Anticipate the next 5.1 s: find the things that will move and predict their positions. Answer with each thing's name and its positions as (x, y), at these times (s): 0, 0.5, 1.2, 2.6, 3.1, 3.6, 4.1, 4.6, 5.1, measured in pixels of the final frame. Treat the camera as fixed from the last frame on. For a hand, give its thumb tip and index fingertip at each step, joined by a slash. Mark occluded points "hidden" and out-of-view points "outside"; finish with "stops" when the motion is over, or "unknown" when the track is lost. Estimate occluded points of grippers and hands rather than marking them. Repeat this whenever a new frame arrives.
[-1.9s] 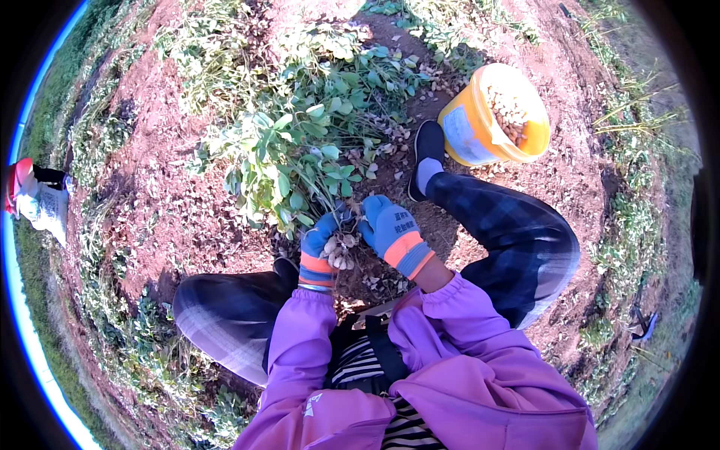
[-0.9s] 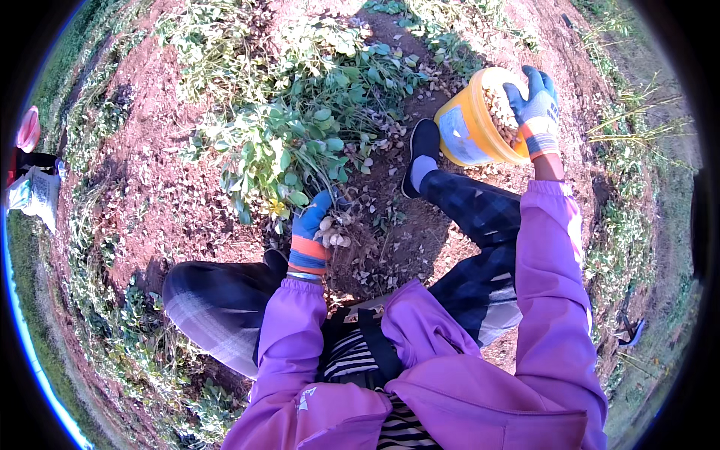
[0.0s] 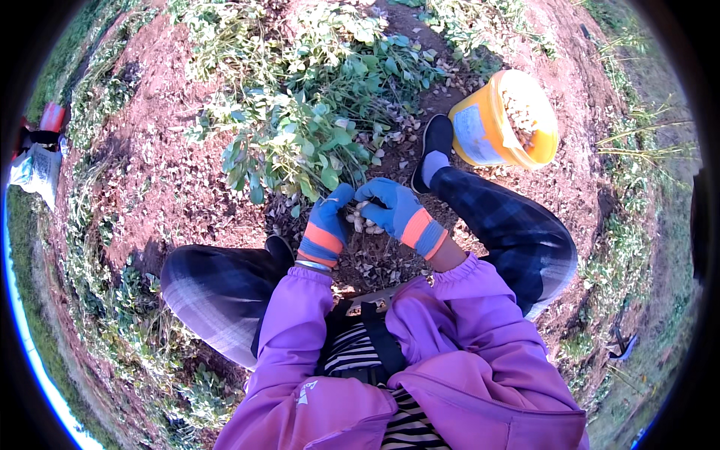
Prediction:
leafy uprooted peanut plant bunch: (298, 152) (304, 150) (295, 155) (293, 163) (295, 163) (289, 166) (304, 155) (310, 152) (316, 148)
left hand: (341, 191)/(354, 192) (356, 196)/(351, 184) (350, 196)/(341, 187) (344, 194)/(345, 196) (352, 195)/(347, 189) (352, 199)/(326, 186) (361, 195)/(343, 186) (361, 196)/(352, 188) (351, 199)/(350, 190)
right hand: (365, 209)/(362, 201) (380, 188)/(375, 190) (400, 204)/(395, 197) (364, 230)/(359, 205) (361, 228)/(358, 206) (359, 208)/(362, 194) (377, 195)/(379, 191) (386, 193)/(384, 191) (445, 160)/(442, 154)

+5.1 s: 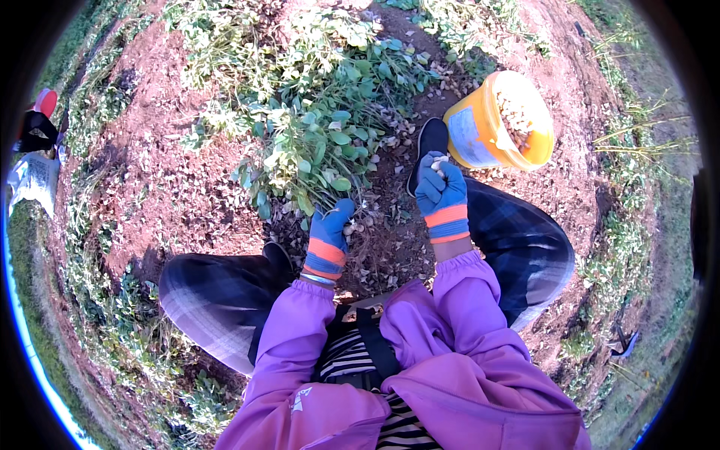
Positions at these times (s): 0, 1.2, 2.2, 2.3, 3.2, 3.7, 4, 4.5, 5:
leafy uprooted peanut plant bunch: (309, 155) (288, 167) (283, 157) (287, 154) (297, 150) (301, 148) (295, 151) (295, 153) (293, 147)
left hand: (345, 206)/(345, 196) (351, 204)/(336, 190) (334, 196)/(320, 182) (337, 196)/(324, 181) (331, 198)/(336, 191) (331, 196)/(338, 187) (331, 196)/(333, 192) (316, 193)/(327, 192) (301, 192)/(318, 182)
right hand: (438, 164)/(435, 158) (360, 226)/(361, 215) (448, 154)/(445, 148) (512, 109)/(510, 103) (364, 213)/(368, 202) (364, 221)/(370, 212) (366, 218)/(373, 209) (366, 222)/(368, 212) (559, 98)/(569, 91)

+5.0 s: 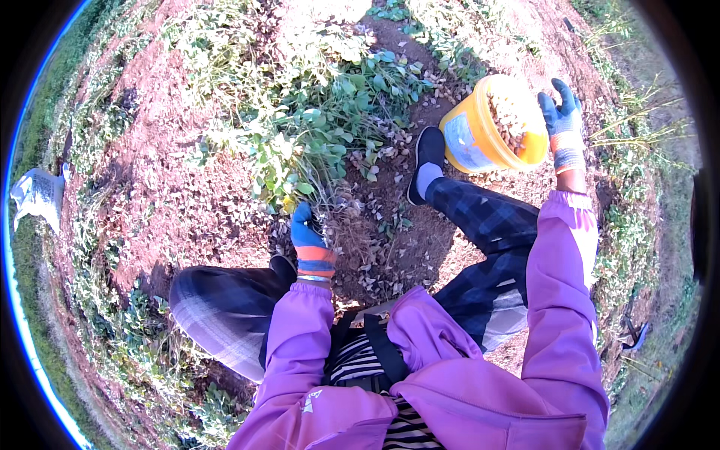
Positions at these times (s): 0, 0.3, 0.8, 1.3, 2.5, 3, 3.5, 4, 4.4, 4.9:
leafy uprooted peanut plant bunch: (292, 163) (299, 151) (329, 142) (325, 137) (298, 171) (298, 171) (299, 171) (291, 172) (289, 172) (283, 172)
left hand: (303, 205)/(318, 195) (317, 208)/(331, 195) (337, 210)/(330, 195) (357, 217)/(335, 194) (315, 219)/(323, 213) (324, 222)/(326, 217) (322, 219)/(328, 214) (319, 220)/(322, 214) (322, 224)/(323, 214) (326, 221)/(328, 214)
right hand: (545, 96)/(555, 88) (403, 163)/(404, 151) (355, 185)/(350, 167) (346, 189)/(343, 170) (361, 213)/(355, 213) (351, 220)/(353, 217) (366, 209)/(365, 209) (355, 221)/(355, 213) (350, 232)/(352, 215) (353, 222)/(355, 209)

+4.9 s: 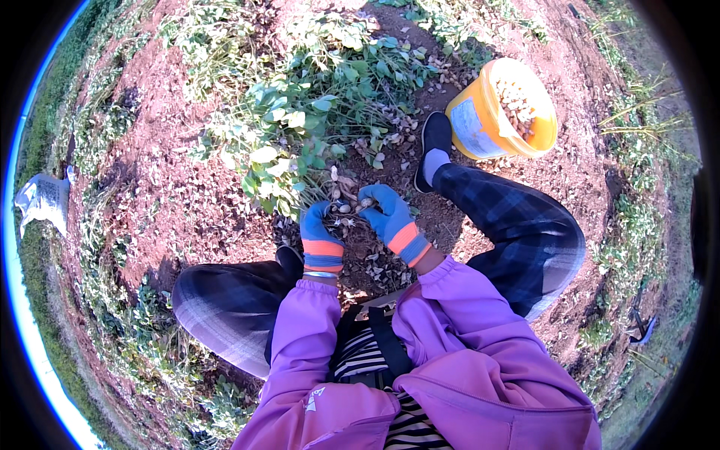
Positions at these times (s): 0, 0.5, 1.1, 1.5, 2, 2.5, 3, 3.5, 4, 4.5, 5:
leafy uprooted peanut plant bunch: (287, 161) (260, 161) (284, 153) (292, 148) (295, 148) (294, 150) (296, 149) (296, 151) (305, 148) (294, 145) (297, 145)
left hand: (333, 210)/(334, 203) (305, 208)/(312, 203) (307, 208)/(318, 204) (310, 209)/(314, 209) (312, 212)/(313, 209) (313, 207)/(322, 202) (316, 211)/(324, 205) (322, 210)/(327, 205) (320, 210)/(331, 206) (308, 204)/(319, 207) (304, 209)/(322, 204)
right hand: (360, 210)/(362, 197) (395, 185)/(397, 176) (355, 214)/(348, 194) (352, 215)/(347, 194) (351, 220)/(349, 211) (363, 202)/(353, 201) (357, 203)/(350, 197) (359, 200)/(357, 192) (377, 184)/(379, 172) (534, 74)/(546, 57) (353, 216)/(350, 207)

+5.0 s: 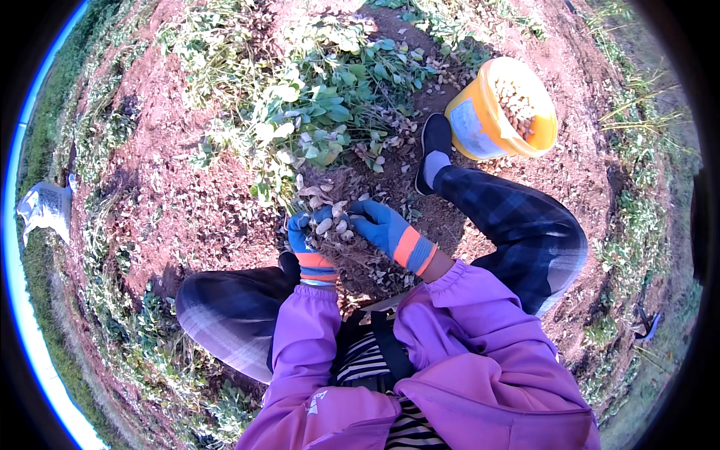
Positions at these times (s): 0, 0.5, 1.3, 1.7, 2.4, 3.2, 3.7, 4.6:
leafy uprooted peanut plant bunch: (295, 152) (303, 149) (305, 148) (303, 149) (311, 153) stops
left hand: (304, 215)/(322, 210) (306, 217)/(319, 223) (322, 215)/(333, 213) (325, 223)/(334, 209) (331, 214)/(340, 213) (342, 211)/(350, 206) (336, 211)/(346, 213) (340, 212)/(344, 206)
right hand: (353, 221)/(350, 212) (390, 192)/(384, 192) (357, 214)/(357, 209) (384, 193)/(379, 191) (365, 214)/(356, 201) (359, 219)/(358, 205) (372, 214)/(372, 213) (370, 200)/(365, 186)

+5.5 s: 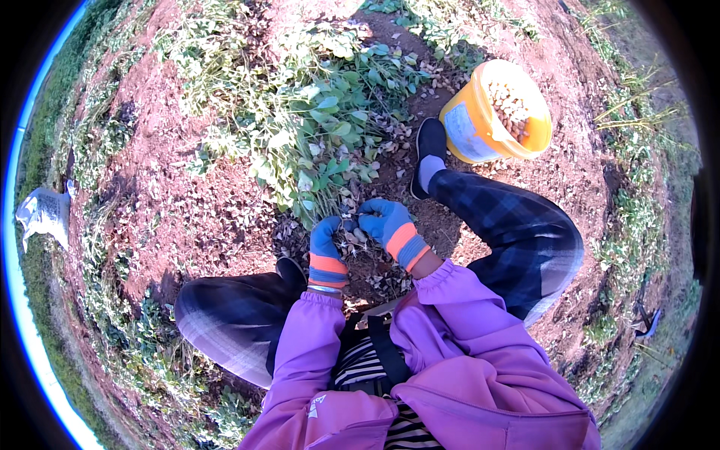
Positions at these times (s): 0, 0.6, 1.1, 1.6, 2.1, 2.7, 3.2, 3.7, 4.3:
leafy uprooted peanut plant bunch: (311, 155) (303, 152) (296, 165) (301, 162) (301, 163) (303, 164) (299, 166) (300, 168) (291, 165)
left hand: (330, 220)/(343, 222) (312, 217)/(331, 226) (307, 218)/(327, 221) (318, 220)/(328, 215) (318, 219)/(329, 213) (323, 220)/(328, 220) (319, 219)/(331, 217) (313, 220)/(324, 219) (311, 221)/(316, 220)
right hand: (363, 219)/(361, 210) (523, 77)/(537, 67) (360, 232)/(349, 217) (358, 237)/(338, 223) (357, 238)/(343, 222) (354, 225)/(346, 221) (352, 223)/(347, 220) (360, 222)/(352, 219) (350, 249)/(344, 232)

